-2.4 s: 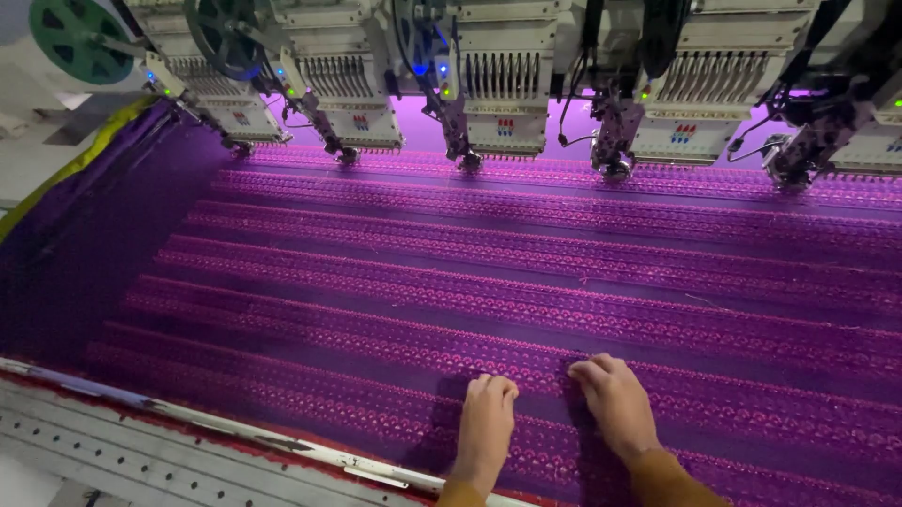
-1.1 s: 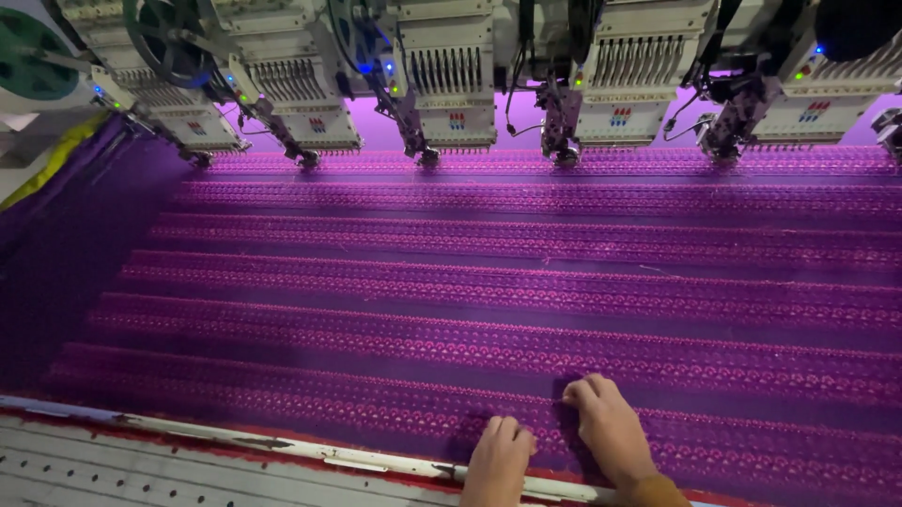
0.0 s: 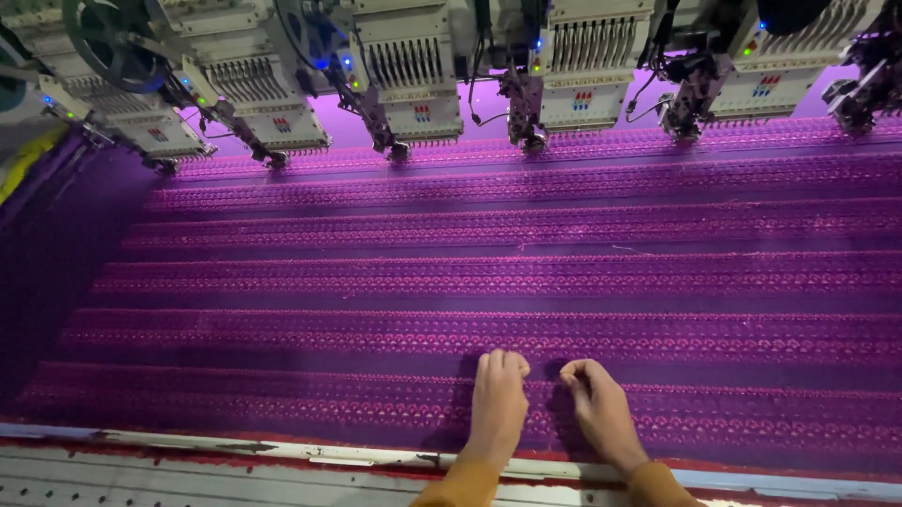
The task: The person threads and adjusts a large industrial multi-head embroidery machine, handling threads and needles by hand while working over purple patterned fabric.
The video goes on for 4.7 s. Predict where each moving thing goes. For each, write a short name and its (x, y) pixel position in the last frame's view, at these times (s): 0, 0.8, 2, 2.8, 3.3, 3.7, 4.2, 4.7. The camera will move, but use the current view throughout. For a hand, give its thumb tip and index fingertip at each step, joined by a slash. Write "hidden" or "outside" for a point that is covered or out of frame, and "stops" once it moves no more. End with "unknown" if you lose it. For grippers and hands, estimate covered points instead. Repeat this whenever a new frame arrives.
left hand: (512, 377)/(526, 375) (530, 471)/(539, 475) outside (569, 367)/(567, 370) outside outside (621, 458)/(625, 452) (657, 292)/(658, 284)
right hand: (572, 378)/(564, 379) (573, 465)/(560, 460) outside (602, 489)/(587, 468) outside outside (671, 506)/(661, 495) (721, 308)/(715, 302)

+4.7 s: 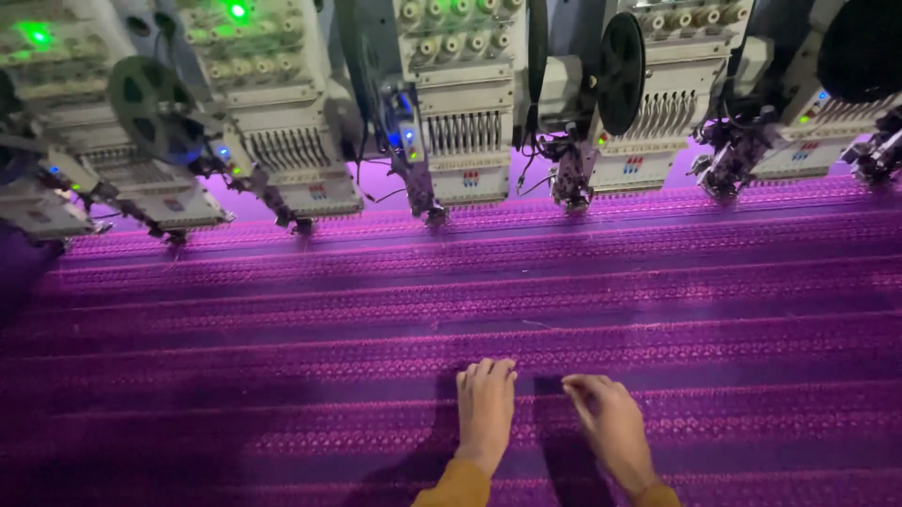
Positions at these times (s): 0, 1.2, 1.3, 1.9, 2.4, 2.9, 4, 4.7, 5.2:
loose pink thread: (533, 323) (533, 323) (533, 323) (641, 329) (652, 330) (616, 335) (572, 336) (590, 342) (591, 340)
left hand: (512, 375)/(514, 367) (585, 306)/(582, 323) (605, 312)/(600, 322) (629, 322)/(636, 323) (636, 325)/(646, 327) (614, 338)/(608, 338) (570, 314)/(571, 320) (573, 326)/(578, 324) (572, 322)/(579, 324)
right hand: (569, 391)/(566, 384) (668, 313)/(664, 309) (666, 307)/(664, 303) (657, 321)/(664, 328) (690, 322)/(683, 332) (646, 328)/(641, 338) (598, 332)/(594, 328) (612, 327)/(605, 325) (613, 329)/(605, 325)

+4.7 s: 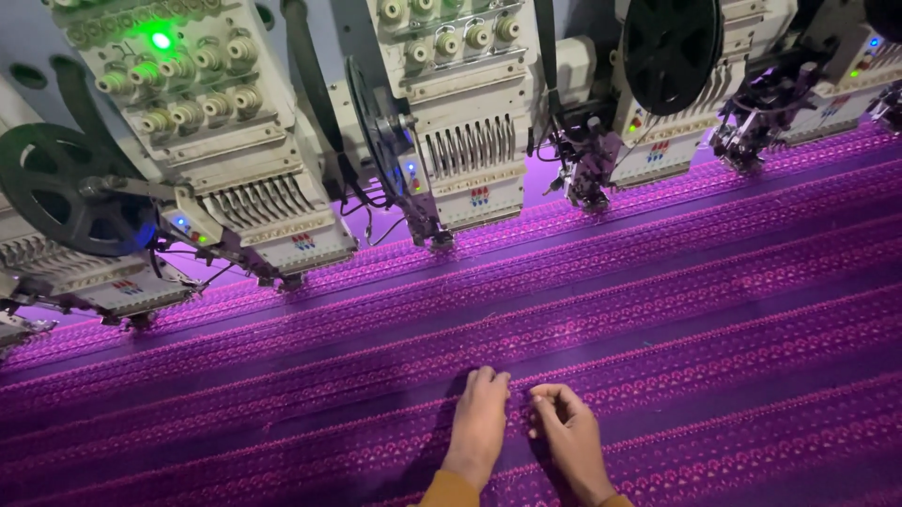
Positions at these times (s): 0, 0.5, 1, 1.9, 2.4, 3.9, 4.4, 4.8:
loose pink thread: (528, 396) (527, 393) hidden hidden (306, 394) (309, 387) hidden hidden
left hand: (498, 393)/(505, 387) (496, 388)/(504, 389) (455, 414)/(462, 417) (313, 418)/(319, 406) (301, 415)/(303, 408) (265, 430)/(270, 429) (308, 428)/(306, 419) (275, 419)/(287, 422)
right hand: (536, 397)/(529, 396) (537, 399)/(529, 396) (552, 405)/(543, 403) (371, 422)/(369, 411) (309, 394)/(306, 394) (317, 390)/(309, 393) (296, 387)/(297, 389) (305, 390)/(309, 390)

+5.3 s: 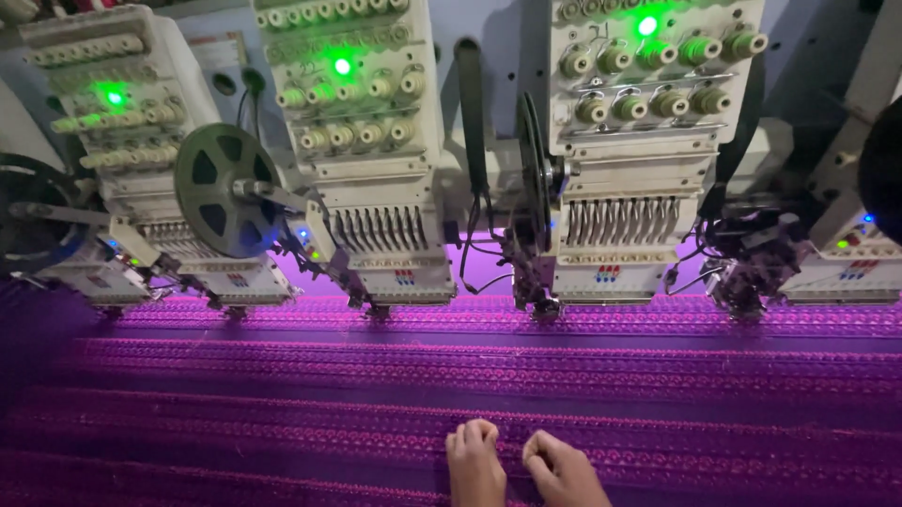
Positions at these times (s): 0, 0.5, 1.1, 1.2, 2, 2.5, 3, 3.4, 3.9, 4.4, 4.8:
loose pink thread: hidden hidden hidden hidden (491, 379) (493, 379) (495, 379) (496, 379) (505, 386) (514, 394) (522, 401)
left hand: (492, 432)/(494, 438) (499, 355)/(496, 340) (496, 363)/(493, 367) (492, 359)/(491, 363) (482, 378)/(481, 383) outside/(480, 464) (460, 477)/(476, 459) (487, 377)/(490, 380) (490, 377)/(492, 376) (482, 395)/(491, 403) (529, 404)/(532, 414)
right hand: (533, 460)/(530, 466) (575, 455)/(573, 460) (562, 438)/(554, 436) (551, 411)/(540, 401) (498, 383)/(494, 382) (510, 374)/(508, 375) (500, 366)/(497, 368) (506, 383)/(504, 382) (527, 397)/(524, 397) (565, 434)/(562, 440) (528, 407)/(528, 401)

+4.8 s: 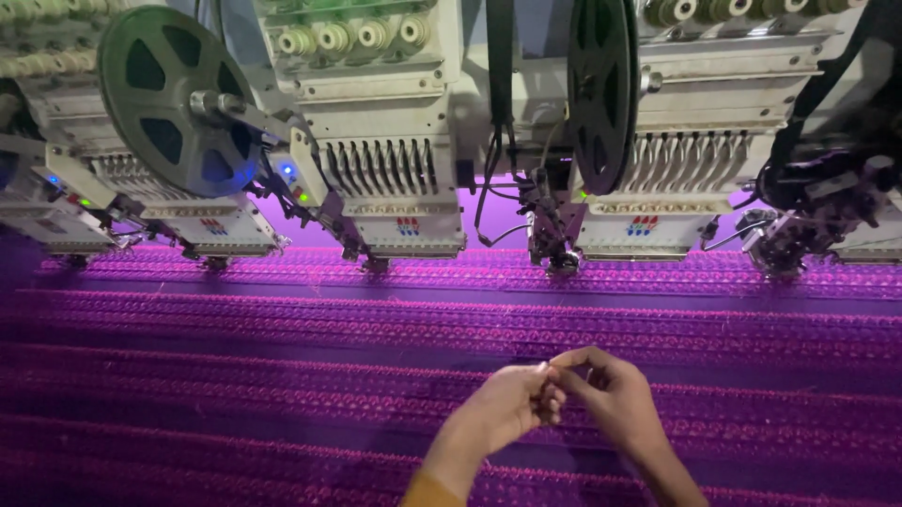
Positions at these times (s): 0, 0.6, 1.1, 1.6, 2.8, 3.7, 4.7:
left hand: (553, 369)/(558, 381) (508, 310)/(510, 306) (499, 308)/(516, 304) (548, 304)/(554, 312) (551, 304)/(550, 305) (458, 308)/(466, 318) (387, 378)/(388, 370)
right hand: (555, 374)/(553, 367) (562, 355)/(559, 350) (562, 356)/(560, 354) (576, 372)/(568, 367) (569, 376)/(565, 371) (559, 384)/(555, 378) (473, 354)/(459, 345)

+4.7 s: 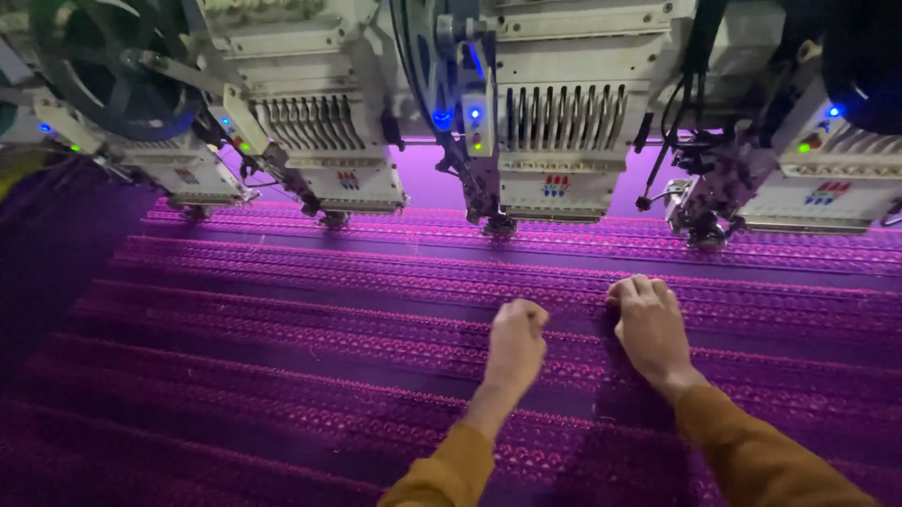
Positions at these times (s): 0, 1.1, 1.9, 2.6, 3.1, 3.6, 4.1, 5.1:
left hand: (539, 329)/(542, 321) (482, 281)/(475, 259) (484, 284)/(488, 263) (559, 264)/(554, 270) (557, 277)/(563, 281) (593, 260)/(602, 257) (566, 286)/(570, 278) (631, 360)/(630, 369)
right hand: (628, 310)/(612, 301) (567, 366)/(560, 367) (580, 311)/(566, 302) (574, 309)/(565, 296) (596, 315)/(586, 305) (615, 311)/(601, 302) (605, 320)/(585, 300) (677, 365)/(662, 356)

